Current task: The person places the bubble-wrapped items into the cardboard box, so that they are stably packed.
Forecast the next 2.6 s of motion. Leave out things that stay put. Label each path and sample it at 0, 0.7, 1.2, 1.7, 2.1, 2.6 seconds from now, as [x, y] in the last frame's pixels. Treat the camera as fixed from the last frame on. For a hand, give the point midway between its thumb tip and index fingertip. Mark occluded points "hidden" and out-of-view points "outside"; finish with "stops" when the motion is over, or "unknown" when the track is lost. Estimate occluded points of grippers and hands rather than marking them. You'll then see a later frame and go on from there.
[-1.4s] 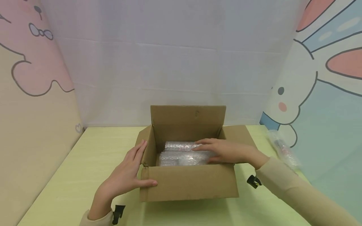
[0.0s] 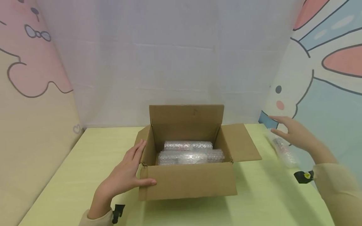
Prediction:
bubble-wrapped item with dark and pink contents: [283, 149] [283, 149] [279, 144] [272, 145] [270, 137] [267, 116]
right hand: [268, 124] [281, 140] [281, 147] [274, 148] [272, 141] [273, 123]

